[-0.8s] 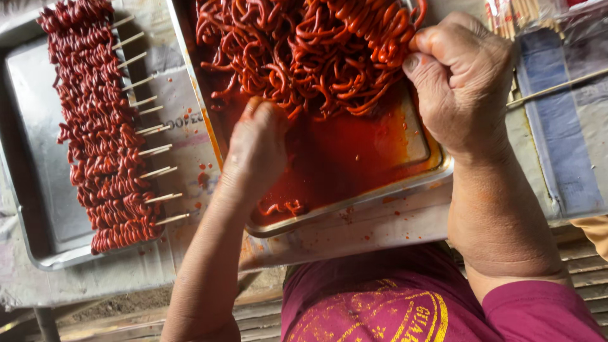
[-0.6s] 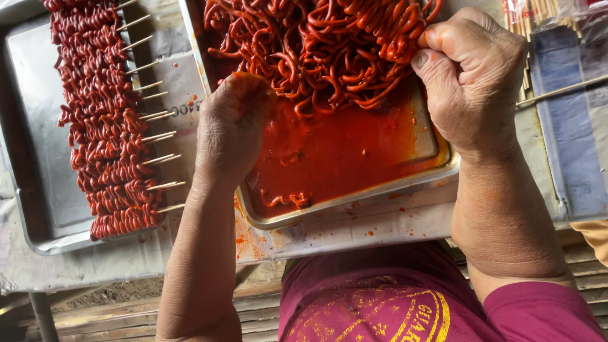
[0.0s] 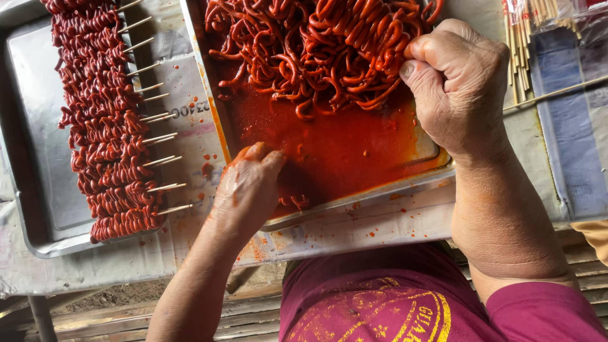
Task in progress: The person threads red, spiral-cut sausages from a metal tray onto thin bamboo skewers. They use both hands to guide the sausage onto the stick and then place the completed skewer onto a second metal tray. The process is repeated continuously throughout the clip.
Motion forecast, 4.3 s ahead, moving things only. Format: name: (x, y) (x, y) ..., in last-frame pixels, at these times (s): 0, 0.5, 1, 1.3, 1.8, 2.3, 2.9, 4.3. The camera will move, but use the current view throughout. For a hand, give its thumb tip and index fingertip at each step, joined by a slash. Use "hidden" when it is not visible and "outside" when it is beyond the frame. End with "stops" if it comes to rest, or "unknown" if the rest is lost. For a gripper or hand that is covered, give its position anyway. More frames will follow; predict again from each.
bamboo skewer threaded with red sausage: (366, 33) (363, 26) (418, 4) (397, 11) (323, 87) (302, 110) (304, 109) (312, 110)
red sausage strand: hidden hidden (276, 91) (176, 22) (260, 104) (246, 103) (256, 105) (254, 87)
left hand: (267, 176)/(280, 158) (297, 127)/(313, 110) (280, 87)/(279, 74) outside (241, 89)/(248, 80) (221, 89)/(233, 81) (236, 86)/(251, 79) (249, 95)/(245, 79)
right hand: (415, 63)/(414, 64) (415, 65)/(416, 68) (438, 60)/(439, 59) (419, 70)/(420, 71) (362, 103)/(362, 96) (348, 120)/(342, 118) (349, 120)/(343, 116) (357, 115)/(350, 111)

